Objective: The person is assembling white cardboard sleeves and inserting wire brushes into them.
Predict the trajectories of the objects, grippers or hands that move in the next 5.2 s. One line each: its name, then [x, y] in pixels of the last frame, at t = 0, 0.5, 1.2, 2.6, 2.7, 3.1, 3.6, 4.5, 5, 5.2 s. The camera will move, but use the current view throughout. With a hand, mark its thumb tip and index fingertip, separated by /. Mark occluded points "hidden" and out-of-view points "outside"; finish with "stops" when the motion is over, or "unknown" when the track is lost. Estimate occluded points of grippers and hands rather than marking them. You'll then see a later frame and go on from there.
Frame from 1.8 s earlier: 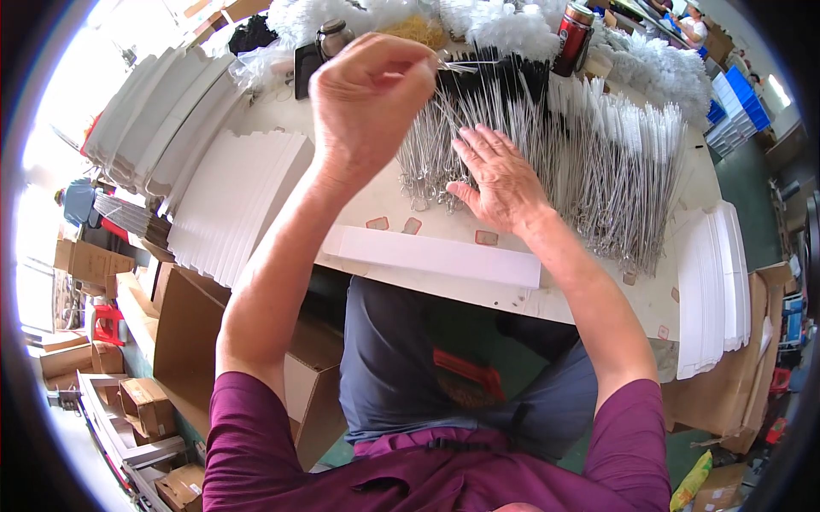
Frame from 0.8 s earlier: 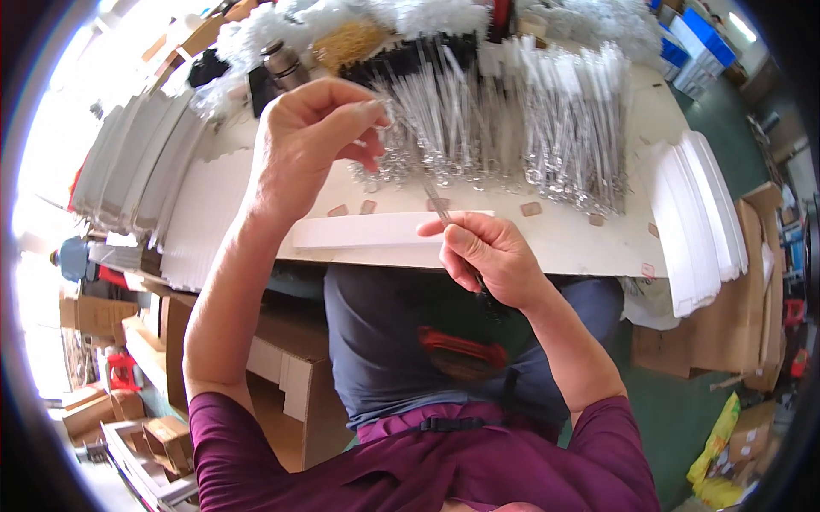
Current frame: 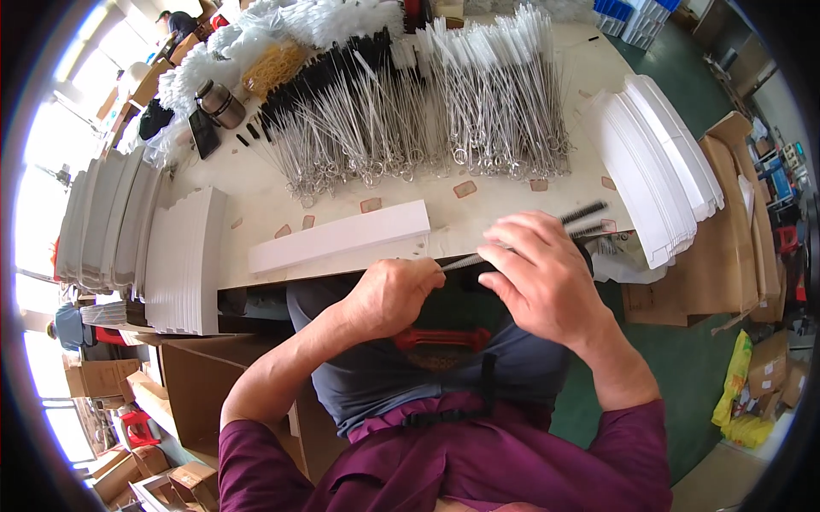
bunch of black-bristled wire brushes: [493, 253] [571, 210] [563, 171] [421, 194] [419, 222] [431, 249] [433, 255] [447, 271] [408, 307] [410, 312]
bunch of white-bristled wire brushes: hidden hidden hidden [402, 192] [402, 217] [422, 256] [429, 256] [442, 273] [404, 310] [406, 315]
white cardboard sleeve: [340, 236] [340, 236] [340, 236] [340, 236] [340, 236] [340, 236] [340, 236] [221, 236] [242, 248] [248, 248]
left hand: [435, 284]/[433, 281] [508, 283]/[498, 301] [463, 137]/[457, 134] [314, 80]/[321, 99] [329, 111]/[329, 127] [347, 173]/[345, 177] [376, 242]/[375, 235] [239, 228]/[252, 216] [228, 230]/[248, 212] [241, 236]/[263, 215]
right hand: [490, 268]/[497, 260] [578, 205]/[552, 208] [559, 174]/[539, 188] [417, 174]/[407, 209] [418, 201]/[404, 237] [439, 261]/[419, 280] [452, 276]/[441, 291] [464, 286]/[463, 314] [430, 323]/[437, 344] [432, 321]/[441, 341]

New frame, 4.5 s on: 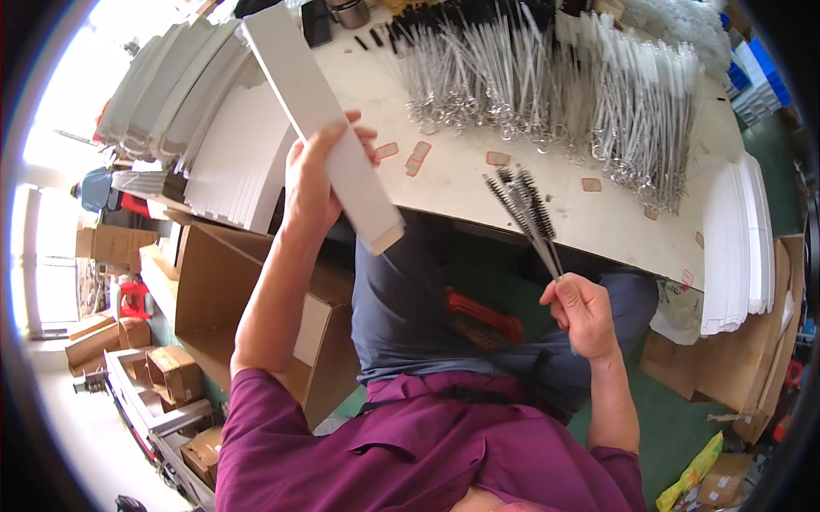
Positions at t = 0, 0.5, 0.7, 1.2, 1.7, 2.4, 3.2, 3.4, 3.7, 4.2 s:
bunch of black-bristled wire brushes: [550, 256] [493, 275] [492, 281] hidden hidden [506, 282] [499, 286] [497, 286] hidden hidden
bunch of white-bristled wire brushes: [545, 256] [488, 276] [487, 282] hidden hidden [505, 271] [496, 276] [494, 276] hidden hidden
white cardboard sleeve: [320, 128] [341, 149] [349, 152] [408, 189] [394, 261] [405, 287] [404, 291] [403, 293] [407, 299] [423, 302]
left hand: [349, 126]/[363, 120] [334, 125]/[359, 114] [349, 136]/[377, 123] [434, 205]/[459, 207] [451, 295]/[473, 253] [458, 294]/[459, 254] [459, 298]/[461, 257] [460, 301]/[462, 260] [464, 304]/[466, 259] [474, 310]/[474, 255]
right hand: [562, 278]/[547, 303] [511, 300]/[505, 322] [513, 298]/[509, 320] [468, 283]/[481, 248] [477, 312]/[486, 275] [525, 254]/[512, 242] [502, 269]/[503, 265] [502, 268]/[506, 273] [491, 273]/[498, 275] [484, 294]/[485, 269]

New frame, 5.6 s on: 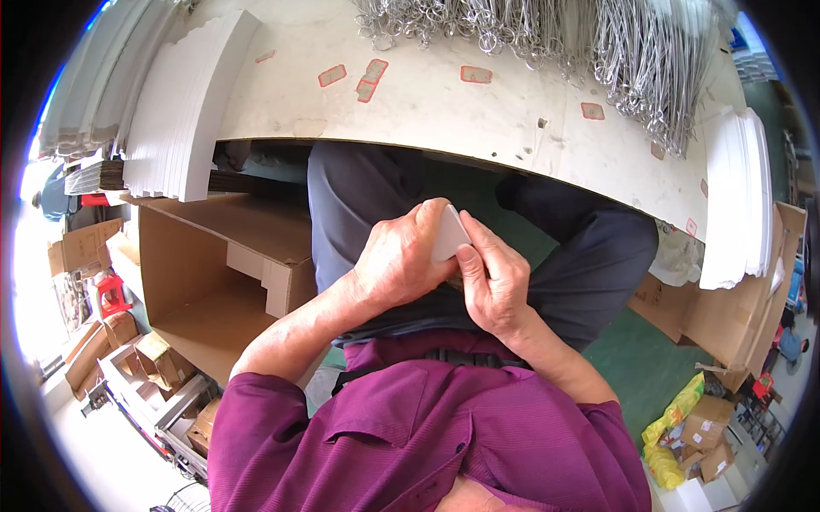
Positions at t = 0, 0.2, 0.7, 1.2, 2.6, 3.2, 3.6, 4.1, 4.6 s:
white cardboard sleeve: [442, 239] [443, 240] [388, 270] [442, 239] [211, 108] [223, 102] stops
white cardboard sleeve: hidden hidden hidden hidden [720, 181] [719, 177] [722, 201] [495, 148] [420, 157]
left hand: [457, 253]/[444, 205] [456, 257]/[444, 210] [454, 264]/[450, 217] [450, 259]/[443, 209] [220, 74]/[203, 54] [331, 109]/[334, 61] [402, 144]/[421, 93] [542, 210]/[597, 153] [475, 185]/[504, 125]
right hand: [460, 241]/[463, 216] [464, 233]/[456, 222] [472, 228]/[469, 230] [445, 247]/[456, 207] [699, 253]/[722, 234] [695, 249]/[722, 242] [719, 263]/[740, 261] [590, 238]/[617, 185] [548, 198]/[572, 165]

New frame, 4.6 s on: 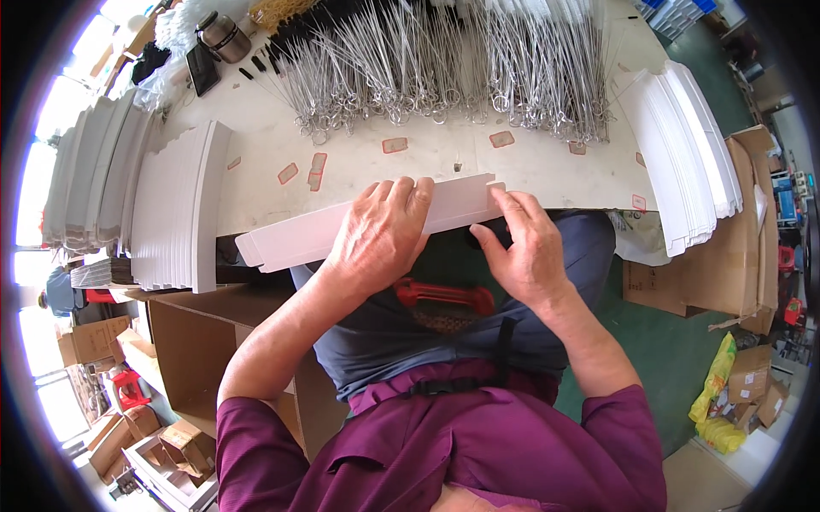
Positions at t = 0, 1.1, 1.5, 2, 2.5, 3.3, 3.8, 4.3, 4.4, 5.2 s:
white cardboard sleeve: [369, 224] [369, 239] [388, 235] [404, 214] [407, 182] [429, 192] [418, 243] [410, 259] [412, 264] [387, 321]
left hand: [419, 236]/[425, 180] [425, 254]/[430, 209] [428, 257]/[427, 202] [403, 240]/[394, 183] [399, 202]/[392, 159] [379, 228]/[353, 173] [428, 265]/[417, 220] [425, 280]/[412, 227] [430, 281]/[420, 223] [442, 292]/[427, 243]
right hand: [483, 228]/[495, 193] [483, 239]/[489, 211] [476, 250]/[472, 195] [481, 235]/[473, 185] [489, 197]/[478, 160] [508, 216]/[520, 166] [459, 239]/[440, 217] [450, 248]/[452, 230] [447, 252]/[446, 245] [442, 271]/[441, 247]

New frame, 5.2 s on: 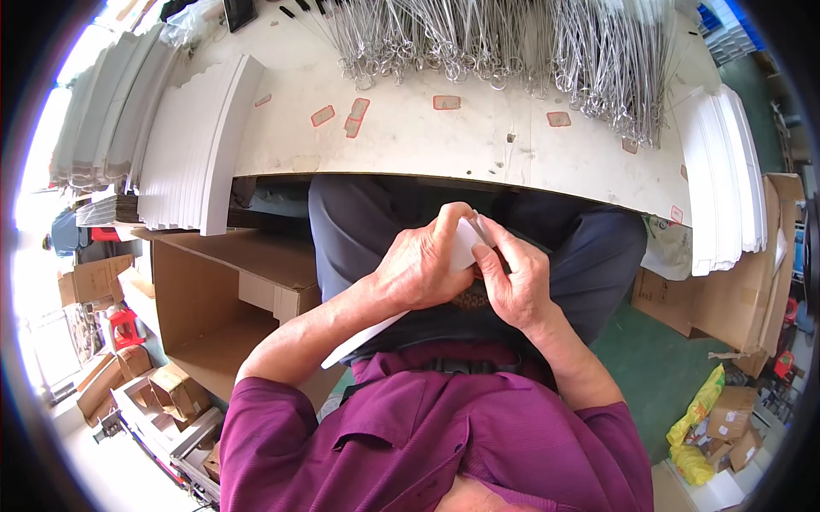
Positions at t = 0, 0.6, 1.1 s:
white cardboard sleeve: [410, 288] [396, 274] [395, 276]
right hand: [477, 244]/[480, 219] [484, 229]/[487, 237] [484, 240]/[485, 245]

